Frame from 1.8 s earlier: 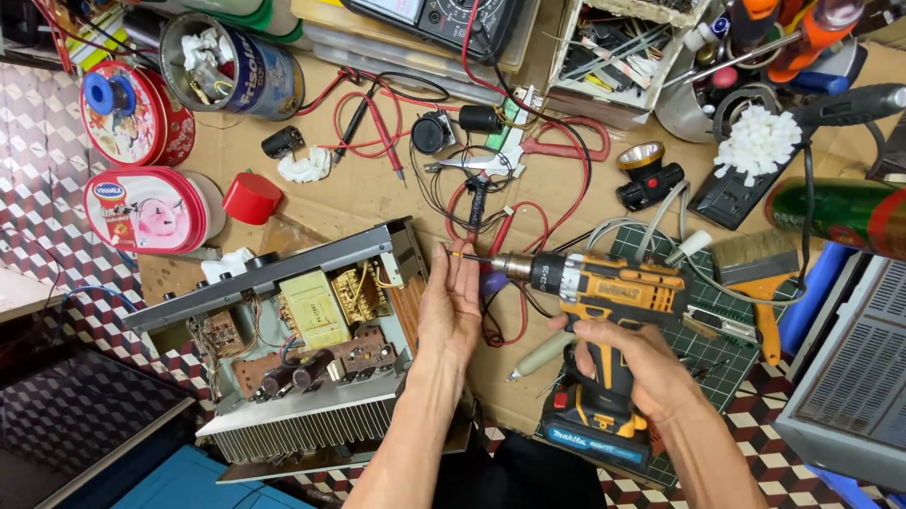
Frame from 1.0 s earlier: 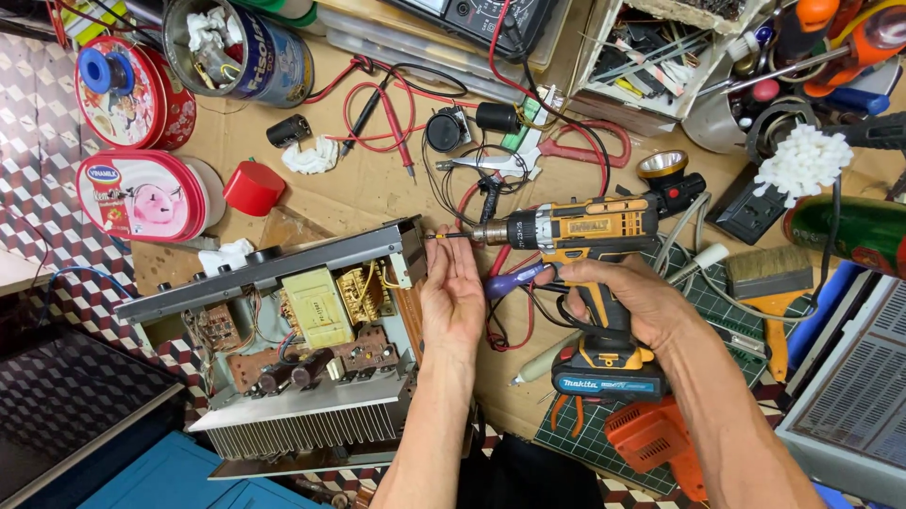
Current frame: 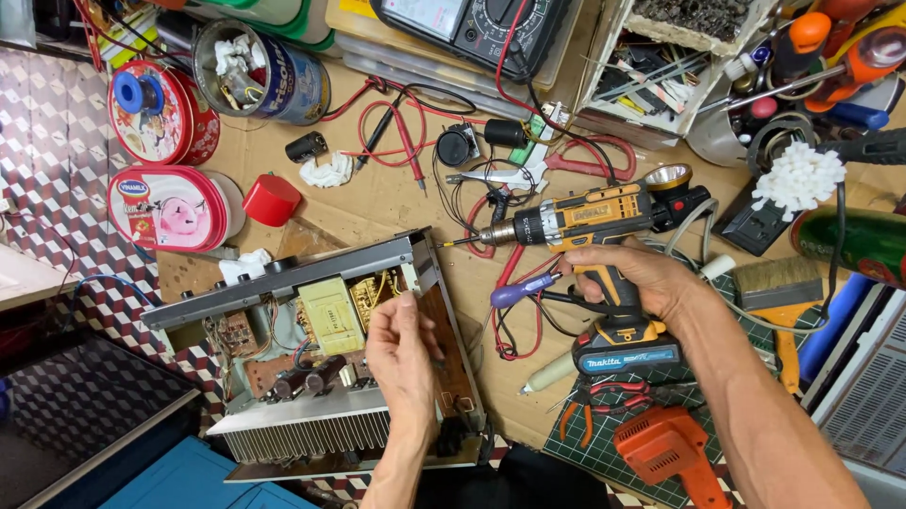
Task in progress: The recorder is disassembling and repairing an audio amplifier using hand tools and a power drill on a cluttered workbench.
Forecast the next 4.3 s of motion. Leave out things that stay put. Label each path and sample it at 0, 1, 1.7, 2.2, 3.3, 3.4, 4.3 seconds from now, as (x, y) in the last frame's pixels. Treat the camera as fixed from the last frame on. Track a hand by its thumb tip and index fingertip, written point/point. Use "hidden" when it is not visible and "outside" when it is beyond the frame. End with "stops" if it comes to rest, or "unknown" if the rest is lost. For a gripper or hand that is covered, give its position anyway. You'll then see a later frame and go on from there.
yellow and black cordless drill: (595, 238) (598, 236) (598, 234) (619, 289) (665, 451) (662, 385) (603, 330)
vented metal amplifier cover: (875, 389) (875, 389) (875, 389) (875, 389) (875, 389) (875, 389) outside
amplifier chassis with circuit boards: (319, 359) (323, 359) (321, 362) (321, 368) (342, 296) stops
left hand: (406, 302)/(417, 307) (406, 287)/(426, 280) (410, 287)/(428, 280) (422, 286)/(431, 279) (442, 322)/(440, 291) (462, 391)/(459, 350) (572, 410)/(564, 375)
right hand: (573, 258)/(566, 256) (573, 259)/(563, 255) (576, 258)/(567, 254) (589, 321)/(577, 314) (642, 456)/(645, 424) (639, 398)/(639, 371) (836, 428)/(825, 412)

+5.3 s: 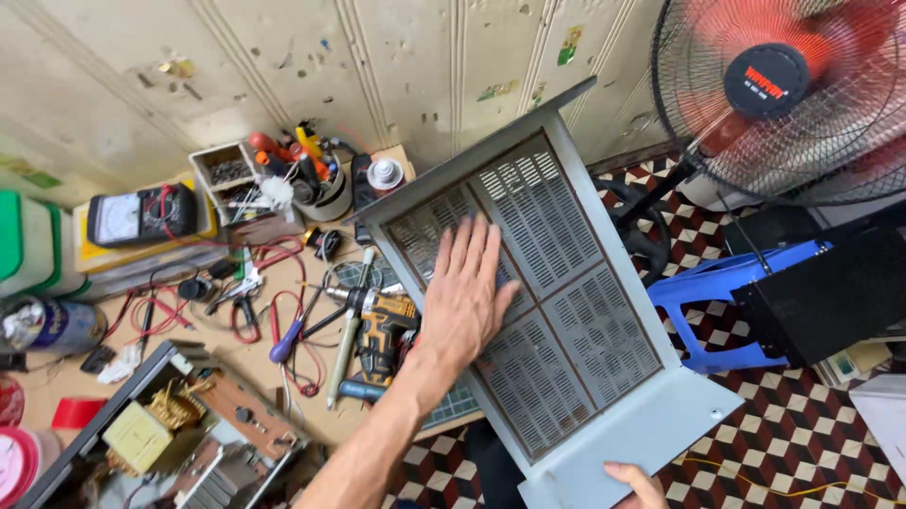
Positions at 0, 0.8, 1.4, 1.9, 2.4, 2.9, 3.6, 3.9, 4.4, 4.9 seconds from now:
vented metal amplifier cover: (531, 304) (298, 452) outside outside outside outside outside outside outside outside
left hand: (515, 283)/(491, 226) outside outside outside unknown
right hand: (613, 458)/(605, 432) outside/(510, 480) outside/(401, 494) (375, 490)/(381, 476) (378, 477)/(351, 457) (322, 459)/(328, 468) (234, 407)/(257, 399) (274, 381)/(294, 387) (260, 383)/(282, 388) (250, 391)/(275, 387)

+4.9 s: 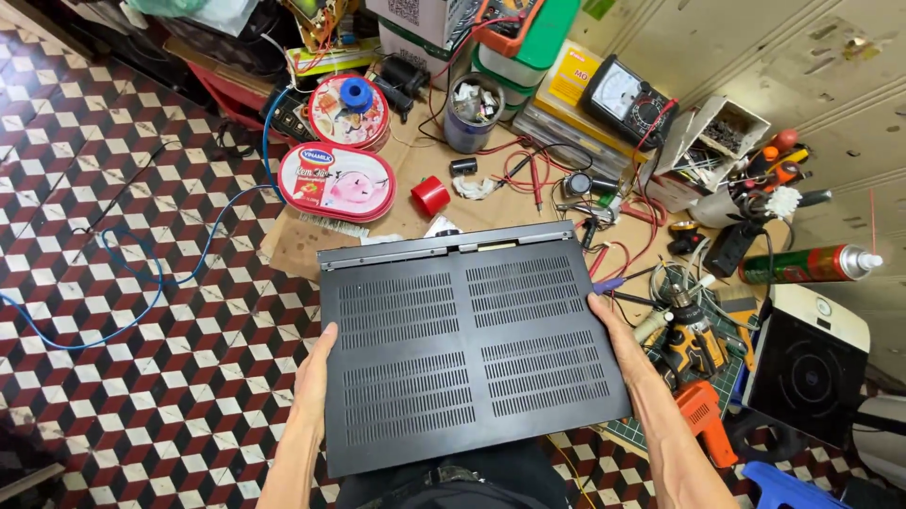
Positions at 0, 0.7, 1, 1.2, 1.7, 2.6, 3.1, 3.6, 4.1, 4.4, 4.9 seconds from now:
left hand: (330, 329)/(353, 336) (332, 325)/(351, 333) (330, 332)/(351, 333) (332, 333)/(341, 335) (333, 330)/(337, 324) (336, 385)/(340, 385) (338, 385)/(340, 386) (335, 383)/(344, 387) (327, 382)/(334, 380) (331, 367)/(351, 373) (332, 374)/(332, 383)
right hand: (594, 299)/(576, 301) (584, 288)/(569, 296) (577, 286)/(565, 299) (580, 287)/(571, 301) (584, 297)/(570, 301) (597, 357)/(581, 359) (603, 360)/(584, 359) (598, 361)/(584, 360) (601, 357)/(587, 350) (600, 356)/(583, 356) (606, 354)/(589, 357)

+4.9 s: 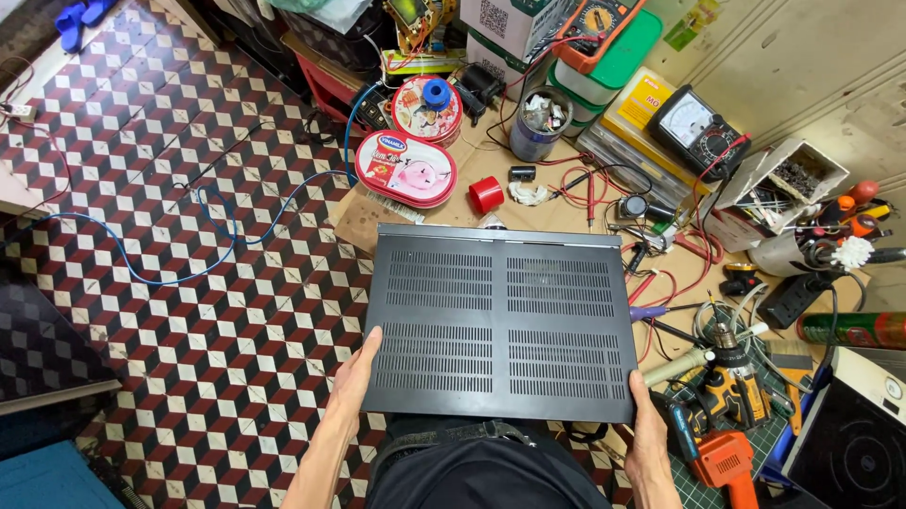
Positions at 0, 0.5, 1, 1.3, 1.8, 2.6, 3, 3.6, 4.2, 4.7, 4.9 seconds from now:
yellow and black cordless drill: (732, 382) (732, 382) (732, 382) (732, 382) (732, 382) (732, 382) (732, 382) (732, 382) (727, 407) (763, 435) outside
vented metal amplifier cover: (500, 325) (500, 324) (499, 324) (503, 321) (497, 316) (494, 349) (489, 339) (501, 331) stops
amplifier chassis with circuit boards: (500, 235) (503, 235) (505, 234) (504, 233) (503, 228) (510, 252) (513, 251) (525, 251) stops
left hand: (375, 335)/(371, 348) (380, 330)/(379, 335) (391, 333)/(379, 332) (394, 327)/(379, 322) (385, 311)/(382, 315) (425, 197)/(424, 182) (428, 197)/(427, 193) (594, 374)/(592, 366) (566, 462)/(562, 458) (614, 451)/(609, 451) (652, 439)/(646, 439)
right hand: (639, 377)/(621, 380) (642, 377)/(623, 379) (632, 373)/(621, 376) (627, 366)/(613, 370) (622, 359)/(607, 355) (624, 391)/(620, 393) (622, 385)/(613, 387) (702, 429)/(686, 428) (678, 411)/(686, 426) (710, 440)/(709, 435) outside

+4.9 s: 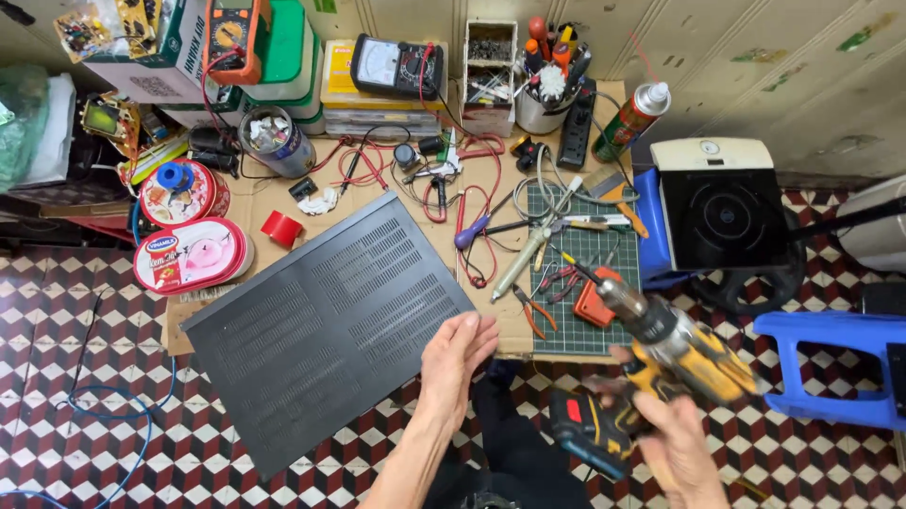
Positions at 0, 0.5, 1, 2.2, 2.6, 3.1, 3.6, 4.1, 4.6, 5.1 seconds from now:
yellow and black cordless drill: (677, 365) outside outside (629, 491) (629, 488) (628, 486) (633, 490) (641, 487) (636, 484) (629, 482)
small screw: hidden (539, 401) (545, 413) (531, 337) (531, 338) (533, 336) (534, 340) hidden hidden hidden
left hand: (471, 317)/(481, 317) (528, 397)/(536, 403) (536, 404)/(539, 412) (523, 342)/(530, 337) (527, 346)/(534, 337) (526, 345)/(532, 338) (530, 351)/(536, 345) (521, 373)/(530, 335) (517, 362)/(533, 332) (518, 361)/(533, 329)
right hand: (633, 390)/(636, 345) outside outside (591, 478)/(576, 452) (592, 476)/(577, 451) (592, 472)/(574, 449) (594, 476)/(578, 449) (600, 473)/(580, 450) (593, 474)/(576, 451) (587, 471)/(572, 448)

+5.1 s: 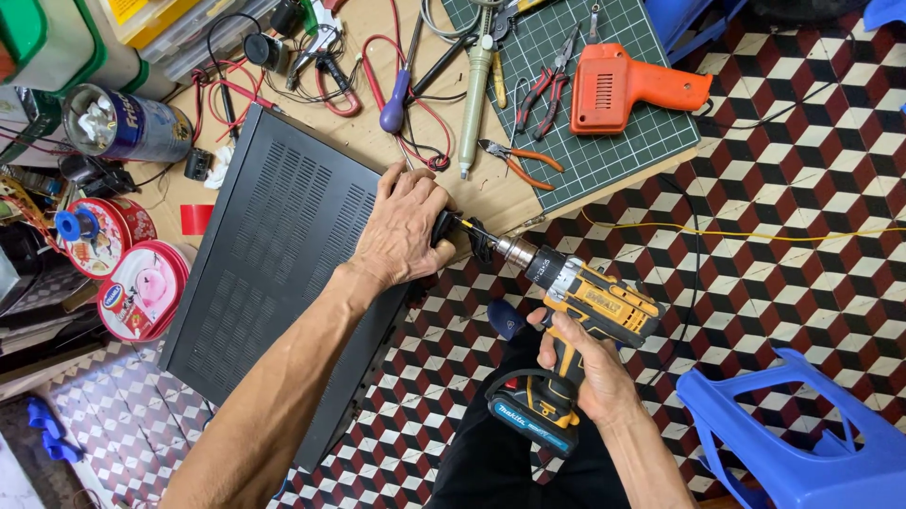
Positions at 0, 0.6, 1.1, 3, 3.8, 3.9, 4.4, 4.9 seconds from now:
yellow and black cordless drill: (592, 311) (591, 310) (593, 309) hidden (679, 489) (696, 486) (707, 479) (617, 445)
small screw: hidden hidden hidden hidden (486, 381) (505, 375) (514, 364) (465, 332)
left hand: (447, 248)/(444, 207) (446, 246)/(445, 209) (443, 244)/(441, 211) (179, 303)/(181, 307) (461, 370)/(480, 359) (471, 372)/(490, 361) (504, 354)/(511, 351) (454, 333)/(464, 326)

